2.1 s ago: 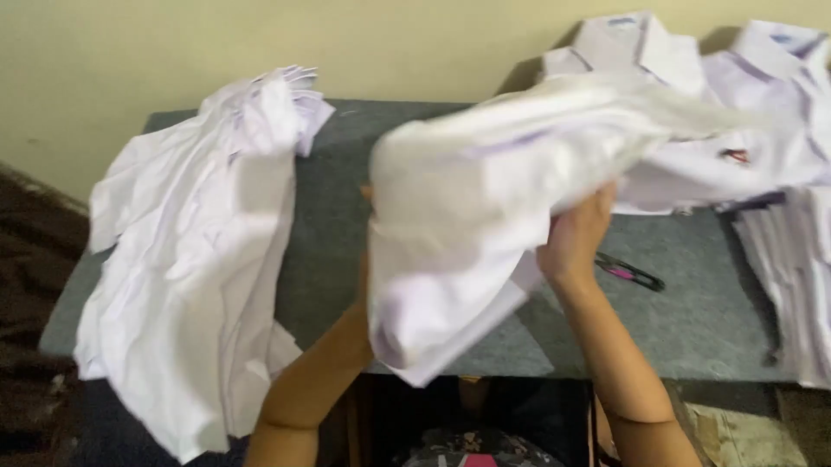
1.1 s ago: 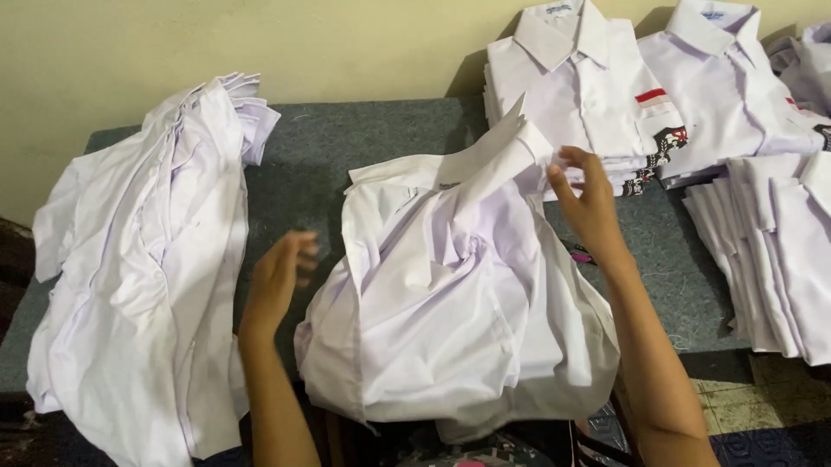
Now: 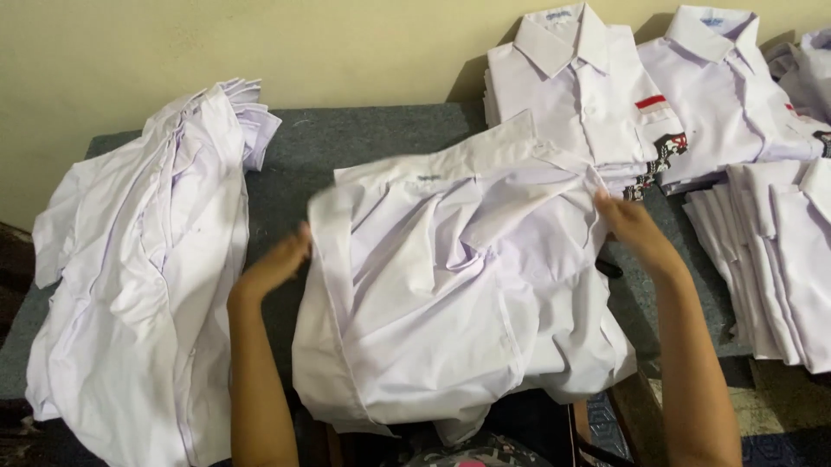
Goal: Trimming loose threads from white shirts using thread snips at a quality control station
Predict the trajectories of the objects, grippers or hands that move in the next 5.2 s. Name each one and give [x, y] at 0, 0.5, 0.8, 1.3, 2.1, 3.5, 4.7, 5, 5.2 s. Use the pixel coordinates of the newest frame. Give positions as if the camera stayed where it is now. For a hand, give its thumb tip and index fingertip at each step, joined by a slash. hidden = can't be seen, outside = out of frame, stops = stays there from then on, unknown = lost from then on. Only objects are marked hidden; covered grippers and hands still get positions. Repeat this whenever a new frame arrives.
white collared shirt: [454, 279] [459, 289] [457, 309] [452, 317] [430, 322] [462, 271] [458, 259] stops
black and pink thread snips: [609, 270] hidden hidden hidden [647, 240] [620, 161] [583, 140] stops
left hand: [304, 222]/[312, 233] [344, 278]/[304, 230] [280, 281]/[266, 238] [334, 260]/[335, 228] [495, 301]/[497, 279] [357, 174]/[324, 159] [334, 170]/[332, 193] [317, 164]/[341, 171] [312, 170]/[340, 161]
right hand: [596, 198]/[591, 218] [589, 243]/[587, 248] [651, 273]/[632, 284] [605, 285]/[579, 284] [621, 270]/[630, 274] [575, 165]/[601, 178] [591, 171]/[616, 184] [595, 171]/[619, 183] [599, 171]/[620, 183]

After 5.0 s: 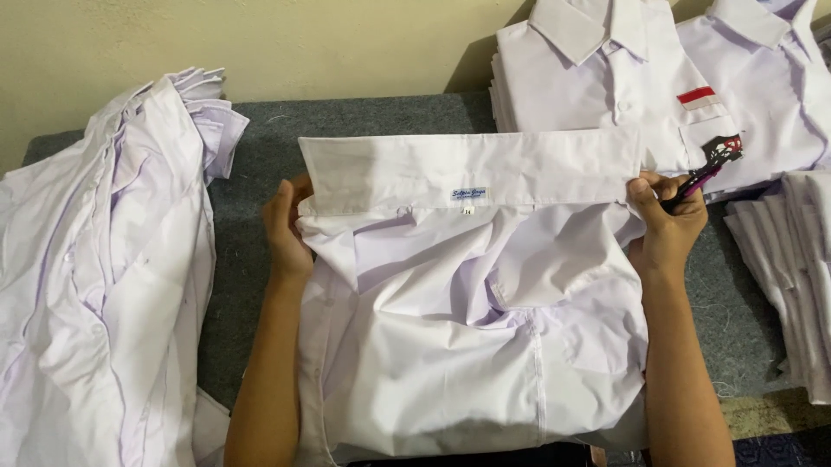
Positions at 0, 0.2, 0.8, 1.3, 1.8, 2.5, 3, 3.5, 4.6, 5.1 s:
white collared shirt: [470, 298] [470, 301] [466, 294] [463, 301] [475, 316] [508, 346] [508, 346] [503, 345] [499, 347] [506, 353]
black and pink thread snips: [689, 187] [690, 184] [687, 174] [653, 168] [642, 202] [712, 209] [693, 234] [694, 234] [654, 284] [630, 304]
left hand: [290, 184]/[322, 188] [284, 191]/[320, 176] [300, 177]/[298, 168] [296, 174]/[290, 166] [437, 228]/[436, 198] [594, 266]/[603, 215] [600, 261]/[591, 247] [601, 257]/[568, 262] [605, 271]/[570, 284] [597, 241]/[565, 263]
right hand: [634, 183]/[665, 198] [638, 183]/[665, 198] [636, 184]/[655, 193] [611, 192]/[627, 185] [567, 235]/[611, 230] [625, 232]/[666, 244] [611, 256]/[656, 264] [614, 263]/[654, 265] [586, 290]/[618, 298] [642, 328]/[608, 322]

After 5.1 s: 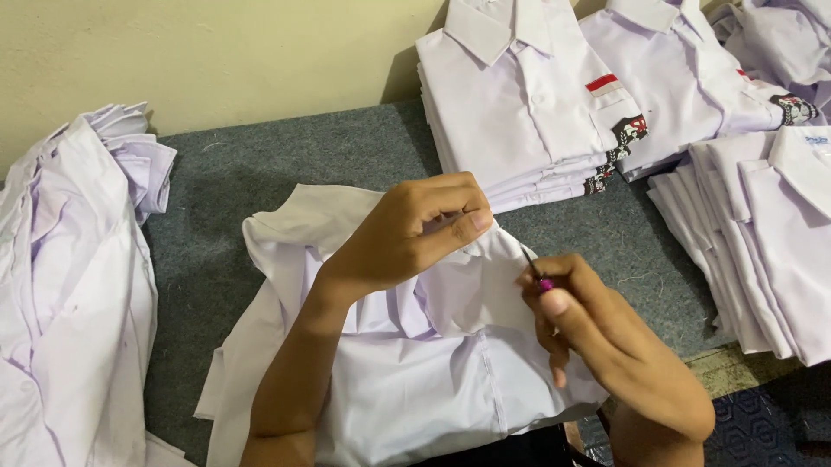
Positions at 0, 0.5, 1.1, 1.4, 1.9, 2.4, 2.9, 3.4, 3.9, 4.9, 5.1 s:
black and pink thread snips: [540, 276] [522, 286] [522, 286] [519, 285] [518, 283] [520, 278] [577, 273] [582, 261] [570, 260] [549, 273] [548, 272]
left hand: [489, 219]/[468, 244] [485, 229]/[476, 254] [489, 232]/[469, 260] [486, 235]/[461, 264] [487, 233]/[437, 258] [488, 236]/[460, 267] [494, 225]/[456, 255] [511, 224]/[468, 251] [509, 224]/[462, 255] [517, 243]/[442, 259] [517, 242]/[444, 261]
right hand: [550, 296]/[526, 296] [507, 307]/[525, 281] [506, 308]/[522, 279] [503, 306]/[519, 278] [506, 300]/[518, 275] [507, 293]/[517, 278] [515, 284]/[545, 260] [557, 243]/[543, 233] [547, 278]/[559, 230] [538, 280]/[554, 258] [538, 275]/[560, 263]

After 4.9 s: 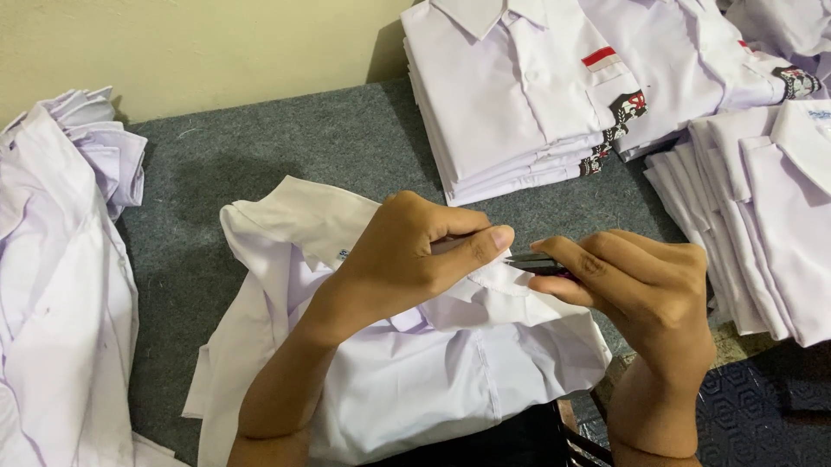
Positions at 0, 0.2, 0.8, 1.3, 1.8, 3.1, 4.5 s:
black and pink thread snips: [541, 265] [540, 264] [583, 245] [538, 260] [531, 262] [593, 251] [565, 309]
left hand: [506, 234]/[427, 254] [507, 233]/[429, 255] [500, 236]/[499, 247] [503, 230]/[470, 263] [505, 229]/[441, 264] [502, 242]/[481, 229] [500, 245]/[467, 277]
right hand: [530, 272]/[547, 248] [529, 267]/[552, 254] [560, 261]/[580, 219] [519, 269]/[546, 241] [518, 268]/[543, 248] [534, 247]/[537, 221] [527, 277]/[512, 268]

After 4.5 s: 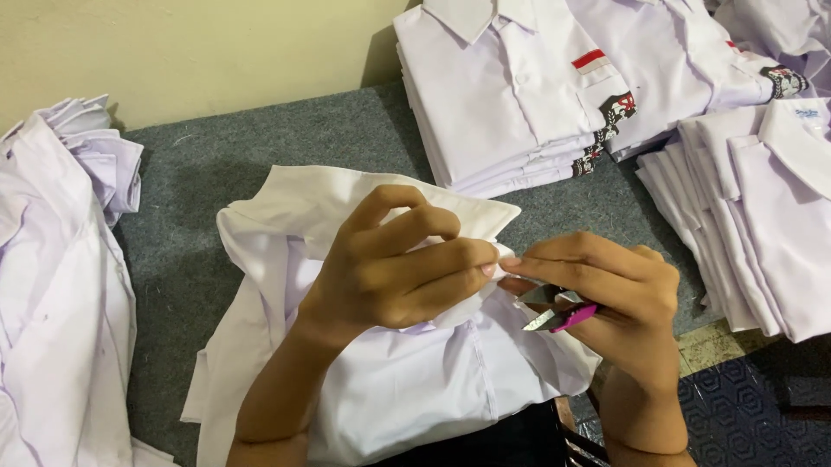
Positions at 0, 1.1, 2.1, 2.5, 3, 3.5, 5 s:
black and pink thread snips: [558, 309] [582, 314] [564, 289] [571, 284] [593, 259] [594, 252] [615, 292]
left hand: [492, 248]/[461, 279] [489, 275]/[495, 277] [494, 259]/[490, 266] [503, 255]/[483, 249] [506, 245]/[505, 194] [509, 227]/[506, 223] [524, 273]/[504, 238]
right hand: [520, 278]/[505, 269] [533, 298]/[523, 285] [525, 286]/[533, 279] [511, 286]/[530, 268] [550, 226]/[569, 232] [555, 223]/[569, 231] [535, 269]/[550, 254]

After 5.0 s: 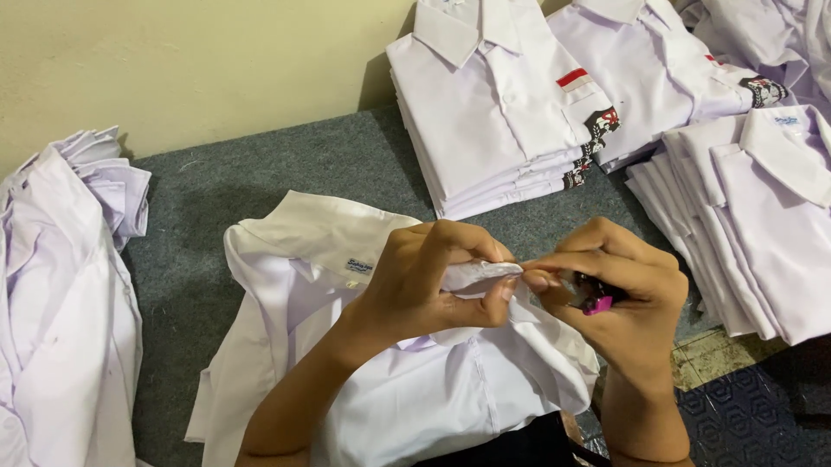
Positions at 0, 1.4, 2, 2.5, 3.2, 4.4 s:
white collared shirt: [409, 353] [403, 363] [403, 364] [403, 364] [404, 363] [390, 339]
black and pink thread snips: [595, 294] [543, 307] [545, 303] [548, 299] [546, 298] [511, 254]
left hand: [508, 280]/[485, 247] [498, 319]/[479, 266] [497, 315]/[478, 263] [498, 313]/[479, 262] [498, 314]/[477, 264] [374, 172]/[379, 157]
right hand: [519, 276]/[531, 260] [537, 336]/[535, 287] [535, 323]/[544, 282] [533, 321]/[548, 281] [534, 318]/[548, 282] [466, 292]/[475, 264]

